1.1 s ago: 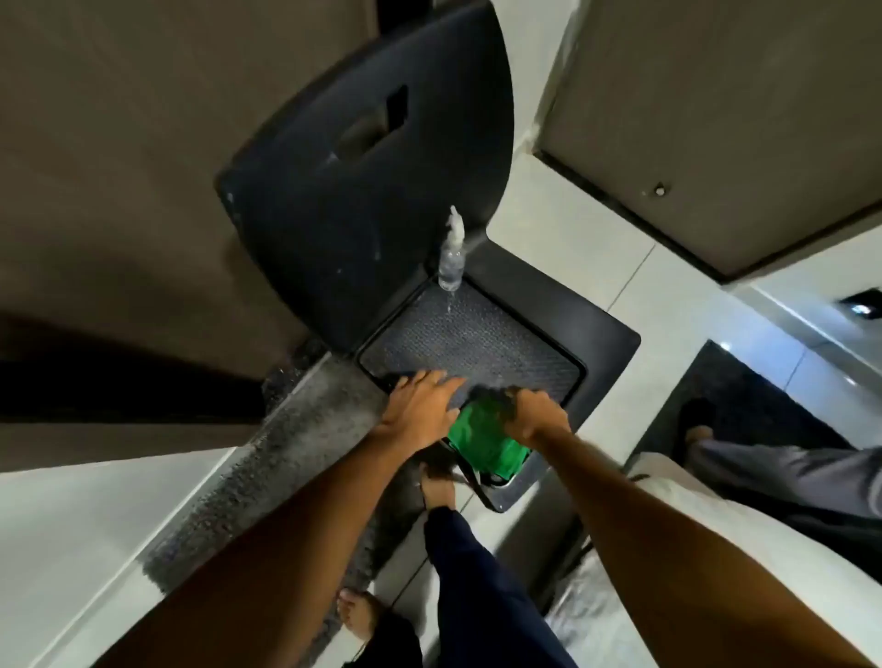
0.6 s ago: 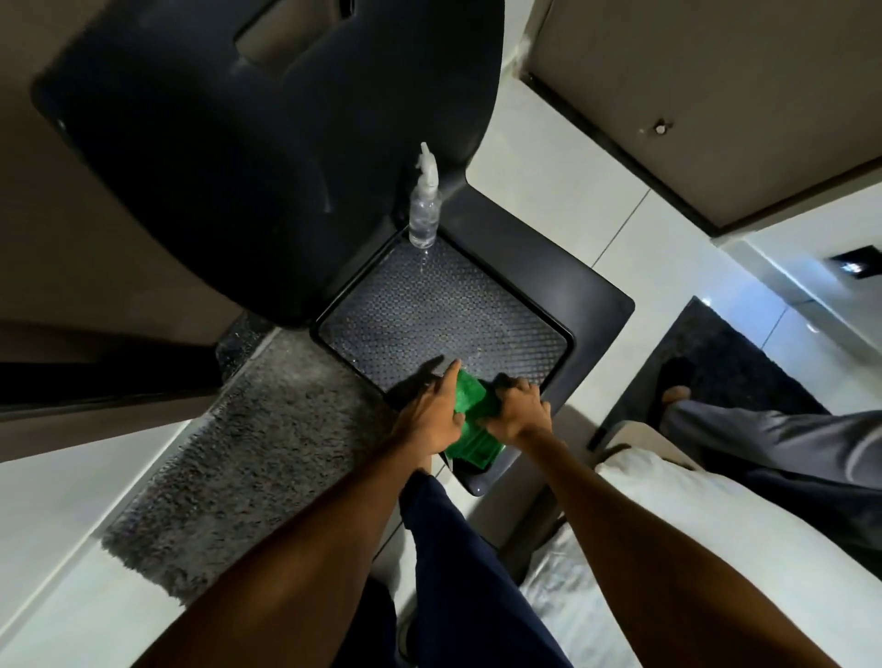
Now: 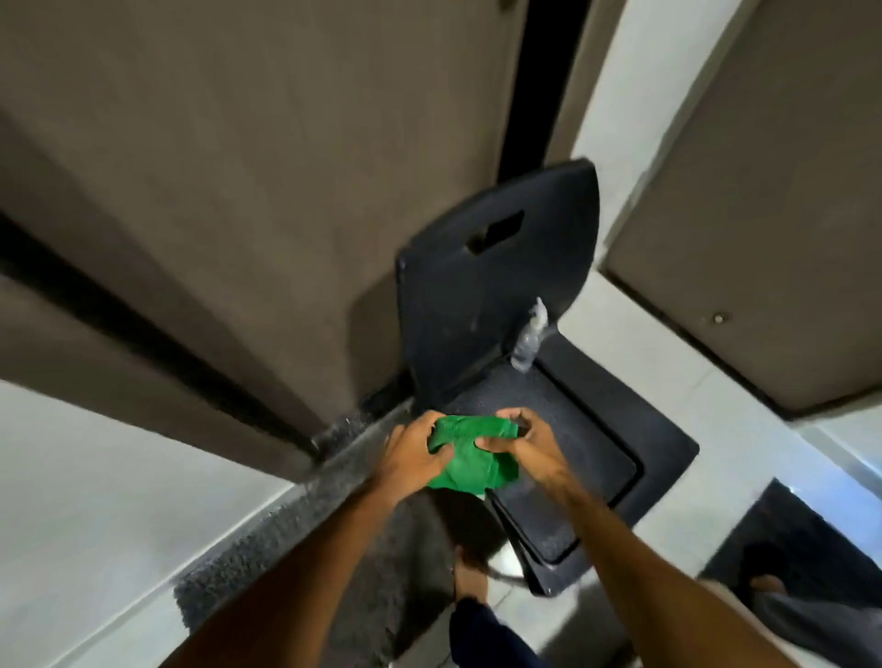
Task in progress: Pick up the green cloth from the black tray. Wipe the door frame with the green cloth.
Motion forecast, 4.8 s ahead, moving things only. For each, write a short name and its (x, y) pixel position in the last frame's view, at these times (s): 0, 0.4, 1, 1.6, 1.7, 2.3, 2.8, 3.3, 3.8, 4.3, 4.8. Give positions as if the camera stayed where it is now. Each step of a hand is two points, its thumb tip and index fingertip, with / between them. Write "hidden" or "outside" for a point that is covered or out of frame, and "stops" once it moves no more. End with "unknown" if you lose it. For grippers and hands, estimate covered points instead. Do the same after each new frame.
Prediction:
green cloth: (473, 453) (94, 283) hidden hidden hidden hidden hidden hidden hidden hidden hidden
left hand: (449, 450)/(446, 425) (45, 307)/(3, 204) unknown
right hand: (479, 453)/(496, 426) (113, 244)/(110, 187) unknown

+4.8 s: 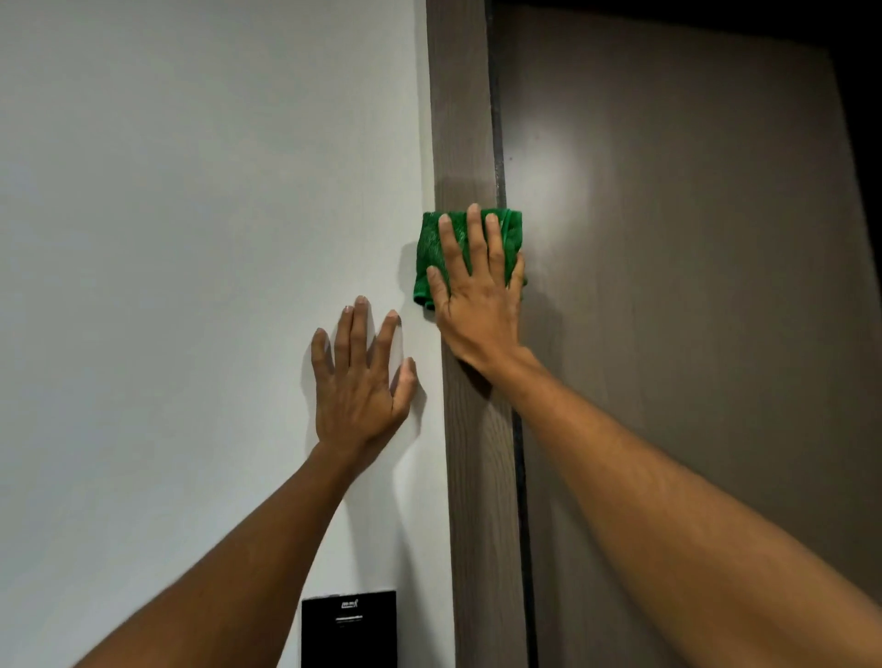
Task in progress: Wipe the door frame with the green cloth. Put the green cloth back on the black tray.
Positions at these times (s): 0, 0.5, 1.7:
green cloth: (470, 259) (479, 413) outside
left hand: (404, 364)/(383, 313) (412, 519)/(393, 461) outside
right hand: (434, 269)/(451, 217) (443, 431)/(460, 378) outside

